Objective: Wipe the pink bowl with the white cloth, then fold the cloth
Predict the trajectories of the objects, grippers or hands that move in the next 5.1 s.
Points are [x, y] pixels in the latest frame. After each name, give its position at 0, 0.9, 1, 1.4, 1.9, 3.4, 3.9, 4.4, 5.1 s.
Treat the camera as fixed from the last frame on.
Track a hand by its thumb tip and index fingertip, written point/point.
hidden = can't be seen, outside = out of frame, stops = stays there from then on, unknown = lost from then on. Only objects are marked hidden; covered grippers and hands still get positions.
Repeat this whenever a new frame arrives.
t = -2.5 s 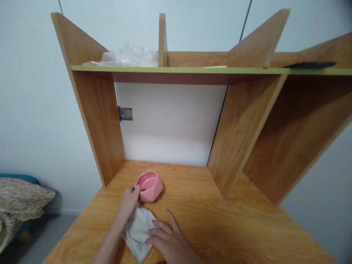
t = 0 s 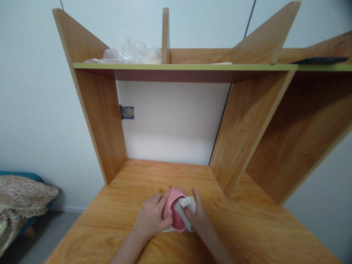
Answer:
pink bowl: [175, 208] [181, 199] [181, 199] [178, 198] [179, 207] [177, 205] [184, 198] [179, 200] [182, 197]
left hand: [168, 212]/[170, 191] [184, 223]/[177, 199] [181, 219]/[175, 199] [177, 214]/[169, 191] [177, 223]/[171, 195] [177, 218]/[169, 187] [185, 223]/[173, 193] unknown

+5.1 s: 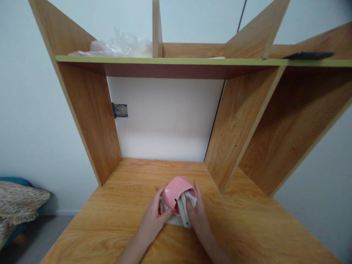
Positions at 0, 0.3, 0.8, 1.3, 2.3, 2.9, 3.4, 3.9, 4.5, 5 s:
pink bowl: [178, 194] [178, 195] [173, 202] [179, 195] [174, 203] [177, 196] [174, 200] [174, 203] [174, 199] [173, 206]
white cloth: [184, 210] [184, 211] [182, 214] [185, 211] [185, 214] [184, 214] [183, 213] [184, 215] [184, 215] [184, 220]
left hand: [174, 209]/[167, 188] [179, 215]/[168, 194] [169, 215]/[165, 190] [182, 220]/[172, 193] [172, 214]/[166, 188] [177, 217]/[166, 191] [174, 216]/[165, 191] [173, 215]/[163, 186] [176, 218]/[165, 189] [176, 221]/[167, 190]
right hand: [187, 197]/[194, 183] [184, 197]/[192, 183] [180, 200]/[188, 184] [187, 197]/[192, 184] [186, 201]/[190, 183] unknown

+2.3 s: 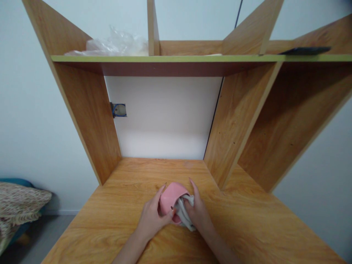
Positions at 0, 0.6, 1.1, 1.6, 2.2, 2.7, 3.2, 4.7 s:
pink bowl: [174, 200] [176, 193] [173, 197] [174, 200] [174, 197] [173, 203] [181, 192] [163, 190]
left hand: [171, 211]/[165, 186] [177, 214]/[166, 188] [173, 213]/[165, 189] [173, 211]/[163, 184] [176, 215]/[165, 187] [175, 217]/[166, 188] [180, 222]/[167, 187] [157, 190]/[159, 198]

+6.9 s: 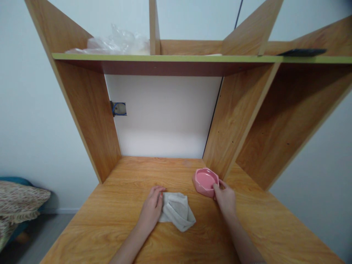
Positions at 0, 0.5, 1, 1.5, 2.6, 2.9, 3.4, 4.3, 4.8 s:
white cloth: [177, 210] [177, 210] [177, 210] [172, 210] [168, 208] [167, 207] [164, 206] stops
left hand: [162, 195]/[167, 192] [162, 199]/[168, 193] [153, 194]/[152, 193] [158, 199]/[155, 202] [144, 196]/[140, 197] [140, 195]/[136, 196] [135, 197]/[128, 207] [139, 197]/[126, 211] unknown
right hand: [216, 184]/[215, 180] [215, 182]/[213, 182] [204, 182]/[201, 180] [188, 201]/[183, 199] [198, 190]/[194, 190] [194, 204]/[191, 192] [195, 213]/[191, 195] [198, 218]/[191, 190] [194, 192]/[191, 181]

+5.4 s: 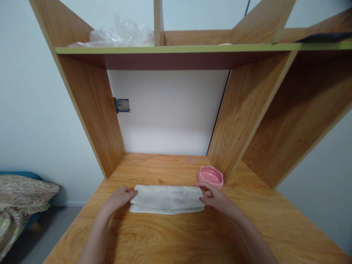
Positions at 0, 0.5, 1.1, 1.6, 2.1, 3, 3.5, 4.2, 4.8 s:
white cloth: [167, 199] [168, 200] [168, 198] [172, 199] [178, 200] [176, 201] [166, 204] stops
left hand: [138, 191]/[129, 201] [141, 181]/[136, 192] [172, 208]/[172, 214] [172, 212]/[174, 219] [181, 223]/[191, 218] [177, 207]/[181, 193] [155, 191]/[159, 186] [144, 183]/[147, 179] [152, 188]/[152, 191]
right hand: [200, 200]/[194, 188] [198, 194]/[202, 196] [195, 196]/[195, 198] [199, 196]/[204, 193] unknown

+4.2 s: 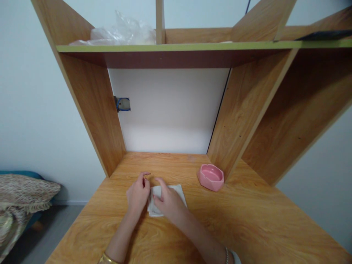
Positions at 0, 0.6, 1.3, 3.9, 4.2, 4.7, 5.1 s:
white cloth: [166, 200] [168, 201] [168, 201] hidden [223, 204] stops
left hand: [145, 181]/[148, 177] [153, 187]/[153, 189] [155, 184]/[151, 192] [158, 184]/[158, 192] [158, 185]/[158, 192] [167, 197]/[165, 204] [166, 197]/[165, 204]
right hand: [157, 198]/[154, 184] [181, 198]/[175, 190] [205, 179]/[206, 173] unknown

